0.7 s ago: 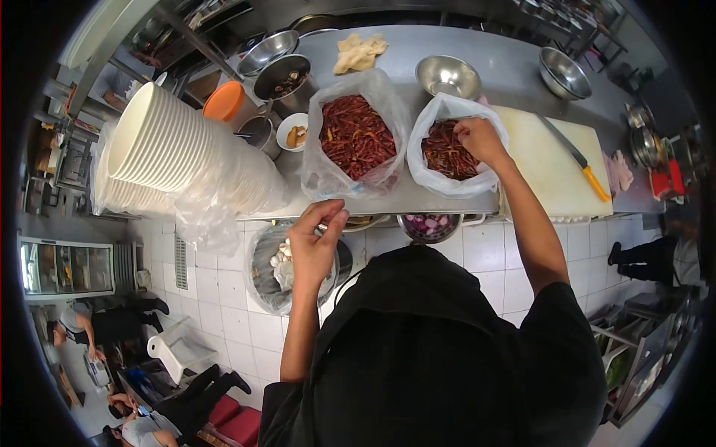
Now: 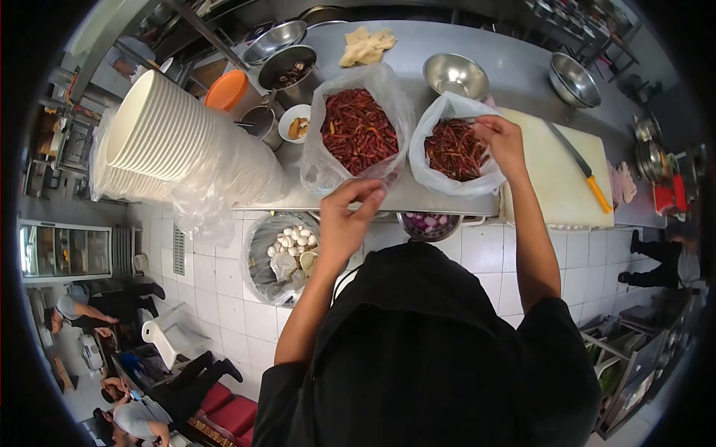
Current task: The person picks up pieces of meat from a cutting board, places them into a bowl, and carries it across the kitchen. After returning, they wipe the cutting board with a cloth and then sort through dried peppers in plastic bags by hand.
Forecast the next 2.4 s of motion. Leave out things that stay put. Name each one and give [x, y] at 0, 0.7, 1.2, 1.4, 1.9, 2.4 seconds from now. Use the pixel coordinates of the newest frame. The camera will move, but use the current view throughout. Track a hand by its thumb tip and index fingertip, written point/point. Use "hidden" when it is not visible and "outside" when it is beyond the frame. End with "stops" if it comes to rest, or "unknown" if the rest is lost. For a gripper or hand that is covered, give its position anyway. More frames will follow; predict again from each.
dried red chili pepper: [471, 122] [458, 144] [430, 125] [425, 129] [414, 129] [382, 153]
left hand: [381, 195]/[379, 185] [454, 142]/[457, 139] [430, 132]/[436, 133] [422, 137]/[422, 132] [384, 143]/[388, 141] [378, 158]/[383, 151]
right hand: [477, 126]/[475, 121] [457, 159]/[460, 150] [446, 128]/[437, 115] [441, 129]/[430, 120] [419, 130]/[411, 128] [391, 151]/[388, 148]

